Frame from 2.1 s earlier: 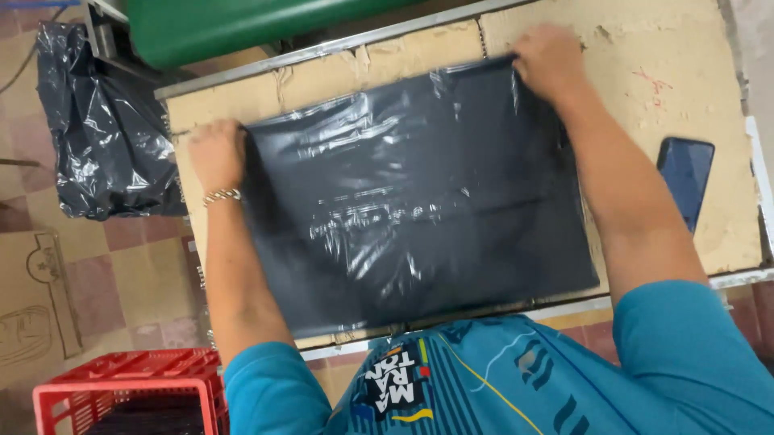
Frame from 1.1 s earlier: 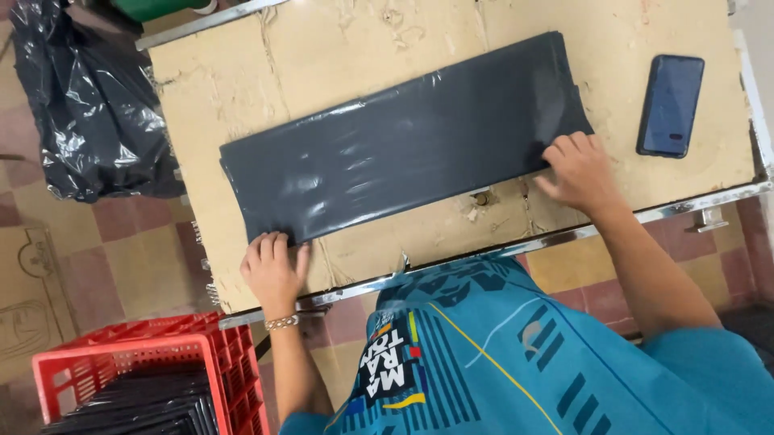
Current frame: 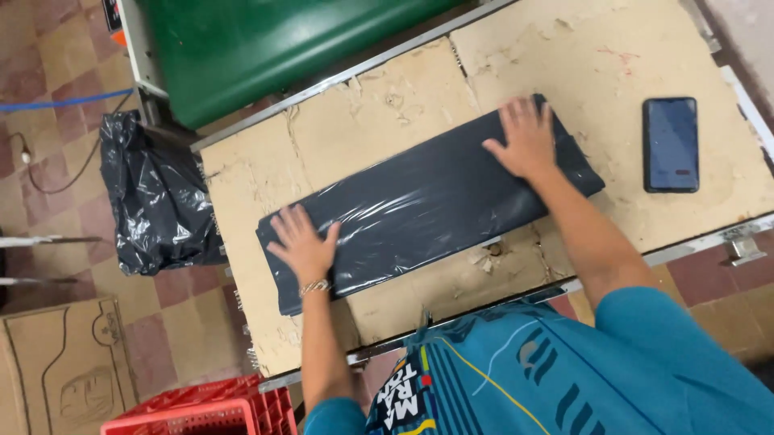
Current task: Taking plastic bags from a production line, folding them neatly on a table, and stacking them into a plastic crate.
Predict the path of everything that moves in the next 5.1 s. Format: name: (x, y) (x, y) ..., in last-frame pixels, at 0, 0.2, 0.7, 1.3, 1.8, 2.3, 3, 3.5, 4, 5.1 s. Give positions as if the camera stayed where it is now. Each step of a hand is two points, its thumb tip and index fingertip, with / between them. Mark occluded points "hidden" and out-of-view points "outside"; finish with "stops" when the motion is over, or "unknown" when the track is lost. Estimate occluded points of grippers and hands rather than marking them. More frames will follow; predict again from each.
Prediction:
black plastic bag bundle: (429, 203) (427, 207) (449, 231) (489, 192) (490, 197) (502, 207) outside outside outside outside
left hand: (337, 226)/(298, 206) (361, 292)/(327, 255) (434, 277)/(425, 273) (405, 210)/(404, 216) (427, 202)/(411, 210) (488, 176)/(476, 161) outside outside outside outside
right hand: (483, 142)/(502, 104) (468, 175)/(489, 133) (415, 317)/(405, 300) (492, 265)/(495, 265) (524, 263)/(514, 264) (548, 207)/(549, 195) (394, 413)/(371, 401) outside outside outside

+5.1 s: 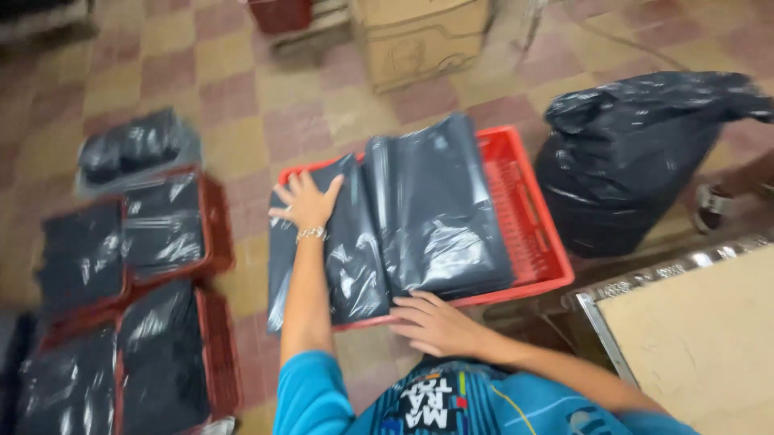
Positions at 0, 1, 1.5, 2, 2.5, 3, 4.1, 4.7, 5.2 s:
left hand: (341, 176)/(303, 173) outside outside outside outside outside outside outside outside
right hand: (410, 343)/(393, 328) outside outside outside outside outside outside outside outside

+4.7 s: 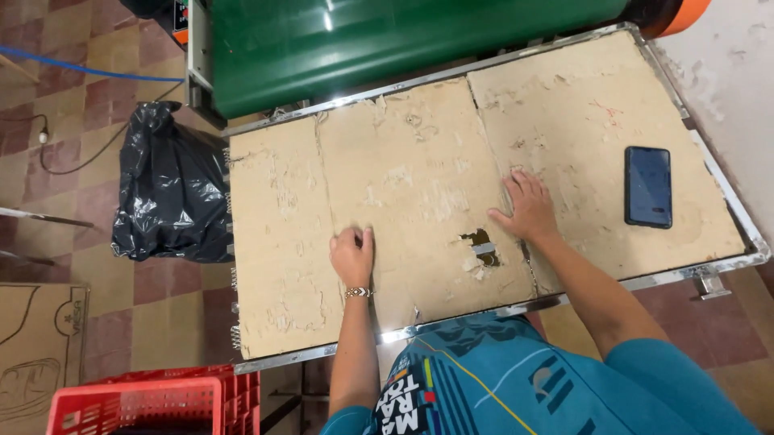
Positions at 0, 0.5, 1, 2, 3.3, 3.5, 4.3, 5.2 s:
black plastic bag bundle: outside outside outside outside (357, 207) (383, 243) (402, 133) (418, 179)
left hand: (369, 228)/(361, 239) (368, 229)/(361, 240) (364, 226)/(359, 237) (361, 93)/(374, 101) (259, 311)/(244, 309) (233, 290)/(213, 292) (286, 200)/(258, 203) (344, 318)/(325, 303)
right hand: (489, 212)/(506, 178) (488, 213)/(506, 180) (488, 213)/(506, 180) (492, 217)/(506, 182) (559, 199)/(532, 192) (613, 262)/(583, 251) (540, 140)/(543, 143) (549, 271)/(557, 249)

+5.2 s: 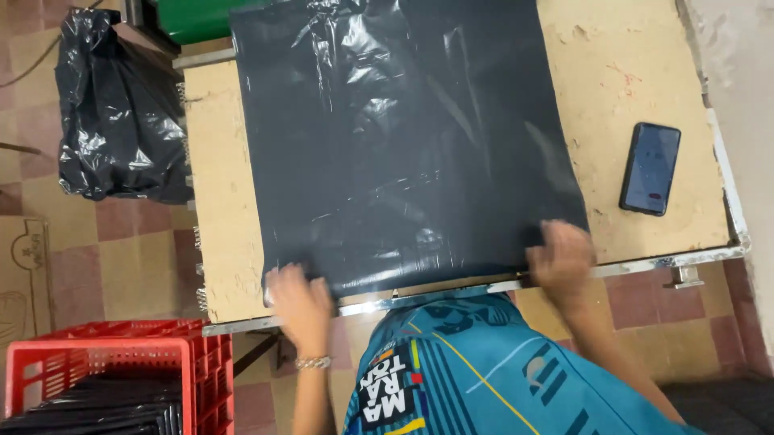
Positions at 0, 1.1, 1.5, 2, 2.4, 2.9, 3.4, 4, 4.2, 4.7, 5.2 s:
black plastic bag bundle: (405, 145) (409, 134) (406, 137) (413, 160) (412, 165) (418, 176) (410, 149) (414, 170) stops
left hand: (318, 280)/(297, 266) (380, 110)/(365, 76) (376, 97)/(359, 68) (296, 120)/(280, 112) (230, 136)/(230, 121) (291, 113)/(292, 87) (232, 112)/(232, 111) (323, 258)/(304, 235) (387, 225)/(374, 194) (367, 186)/(348, 161) (331, 202)/(288, 171)
right hand: (534, 246)/(546, 224) (454, 64)/(471, 29) outside (544, 75)/(537, 85) (571, 96)/(551, 87) (504, 71)/(499, 49) (558, 52)/(561, 55) (531, 202)/(538, 187) (410, 227)/(410, 188) (432, 168)/(458, 125) (498, 134)/(526, 99)

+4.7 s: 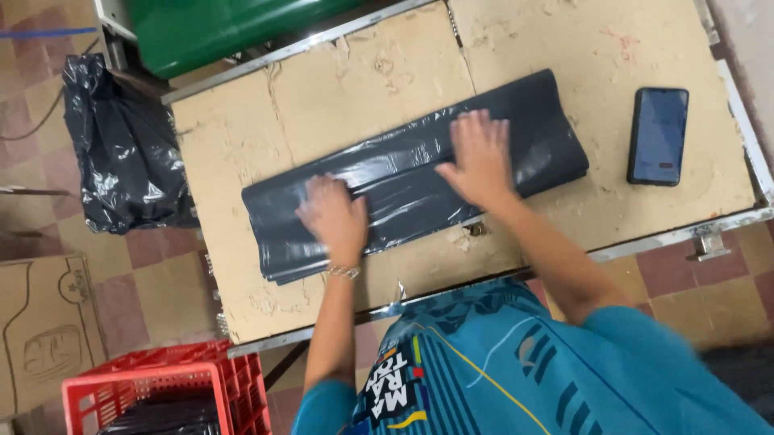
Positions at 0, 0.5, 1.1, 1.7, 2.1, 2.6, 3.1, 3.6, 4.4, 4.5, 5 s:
black plastic bag bundle: (414, 175) (414, 179) (422, 222) (488, 180) (487, 182) (506, 208) (386, 378) outside outside outside outside
left hand: (366, 201)/(343, 179) (333, 222)/(287, 197) (405, 284)/(389, 278) (400, 194)/(398, 201) (414, 176)/(403, 187) (505, 185)/(494, 166) outside outside outside outside outside
right hand: (429, 175)/(449, 128) (493, 130)/(518, 90) (391, 291)/(391, 267) (480, 252)/(473, 246) (518, 248)/(505, 253) (563, 192)/(541, 193) (407, 316)/(384, 294) outside outside outside outside

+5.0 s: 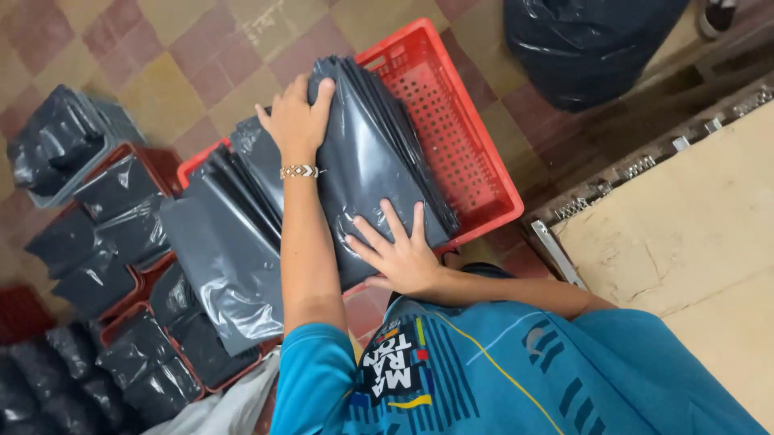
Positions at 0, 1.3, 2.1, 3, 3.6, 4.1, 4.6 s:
black plastic bag bundle: (357, 169) (365, 194) (473, 273) hidden hidden hidden hidden
left hand: (329, 79)/(315, 83) (337, 80)/(315, 94) (507, 263)/(496, 251) (755, 419)/(762, 406) outside stops
right hand: (366, 283)/(345, 237) (384, 287)/(387, 252) (565, 398)/(578, 378) outside outside outside outside

